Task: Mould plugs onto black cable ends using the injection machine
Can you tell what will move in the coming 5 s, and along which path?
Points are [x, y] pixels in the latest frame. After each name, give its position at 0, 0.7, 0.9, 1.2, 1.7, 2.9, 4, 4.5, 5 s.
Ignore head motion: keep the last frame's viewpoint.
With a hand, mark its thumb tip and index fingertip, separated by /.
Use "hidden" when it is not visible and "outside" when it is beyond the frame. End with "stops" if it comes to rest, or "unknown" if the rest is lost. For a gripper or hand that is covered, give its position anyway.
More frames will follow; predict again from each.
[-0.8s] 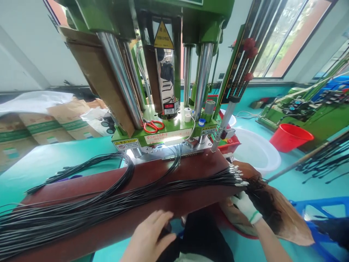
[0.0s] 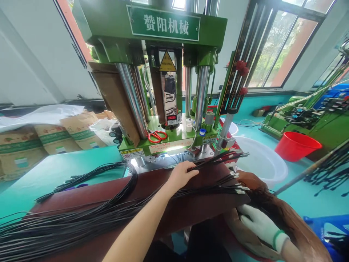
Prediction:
bunch of black cables with metal connectors: [191, 170] [208, 185] [216, 194] [217, 190] [217, 190] [210, 209] [189, 200] [199, 206] [205, 213]
metal connector holder bar: [184, 163] [184, 163] [184, 163] [184, 163] [184, 163] [184, 163] [182, 166] [204, 173] [209, 172]
left hand: [198, 171]/[197, 172] [205, 192]/[201, 197] [210, 202]/[207, 205] [195, 177]/[195, 176] [197, 174]/[196, 177] [217, 207]/[220, 220] [197, 188]/[197, 190] [208, 190]/[206, 198] [215, 194]/[211, 203]
right hand: [242, 216]/[236, 213] [235, 187]/[224, 169] [229, 173]/[224, 169] [233, 176]/[227, 172] [231, 176]/[225, 175] [217, 170]/[206, 163] [200, 169]/[196, 166] [216, 189]/[217, 194] [220, 185]/[216, 192]

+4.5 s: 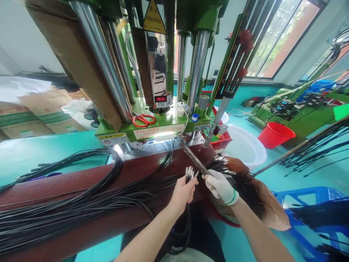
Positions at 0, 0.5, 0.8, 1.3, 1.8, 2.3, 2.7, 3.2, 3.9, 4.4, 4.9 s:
bunch of black cables with metal connectors: [188, 191] [194, 197] [193, 197] [190, 192] [191, 196] [189, 194] [190, 195] [188, 195] [186, 194] stops
metal connector holder bar: [195, 159] [199, 158] [194, 157] [198, 156] [194, 158] [194, 157] [192, 160] [190, 161] [190, 162] [189, 164] [186, 165]
left hand: [198, 176]/[195, 183] [205, 179]/[201, 187] [204, 181]/[200, 188] [196, 170]/[193, 175] [200, 173]/[196, 179] [189, 165]/[191, 169] [194, 172]/[193, 175] [192, 170]/[190, 174] [188, 166]/[187, 171] [188, 168]/[183, 171] [182, 163]/[180, 169]
right hand: [205, 174]/[206, 178] [210, 170]/[205, 176] [206, 173]/[200, 174] [209, 170]/[202, 168] [205, 174]/[200, 166] [206, 171]/[201, 165] [206, 170]/[199, 166] [204, 175]/[197, 167] [204, 174]/[198, 167] [204, 174]/[197, 169] [202, 176]/[196, 170]

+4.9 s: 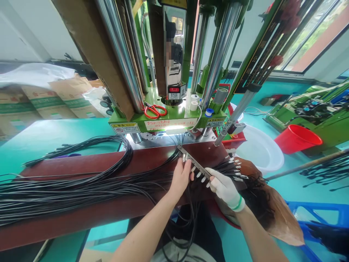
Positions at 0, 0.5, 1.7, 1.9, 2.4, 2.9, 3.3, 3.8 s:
bunch of black cables with metal connectors: [191, 193] [191, 190] [186, 194] [188, 195] [188, 177] [182, 165] stops
metal connector holder bar: [195, 163] [199, 162] [193, 167] [194, 168] [189, 162] [186, 157] stops
left hand: [191, 160]/[189, 166] [191, 162]/[189, 168] [186, 163]/[180, 175] [188, 165]/[181, 177] [175, 177]/[173, 181] [167, 149]/[165, 150] stops
right hand: [212, 177]/[205, 168] [213, 174]/[206, 167] [211, 180]/[203, 171] [212, 179]/[204, 171] [207, 162]/[205, 165] [201, 148]/[198, 146] [201, 143]/[199, 143] [200, 144]/[198, 144]

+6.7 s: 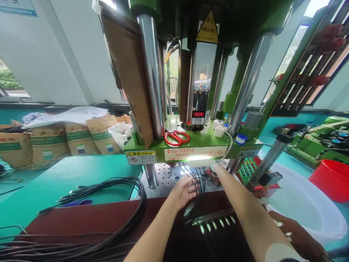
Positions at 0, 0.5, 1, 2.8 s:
bunch of black cables with metal connectors: [215, 234] [215, 234] [215, 234] [225, 253]
bunch of black cables with moulded plugs: [197, 186] [197, 185] [206, 202] hidden
left hand: [193, 177]/[192, 177] [190, 172]/[192, 175] [211, 190]/[213, 197] unknown

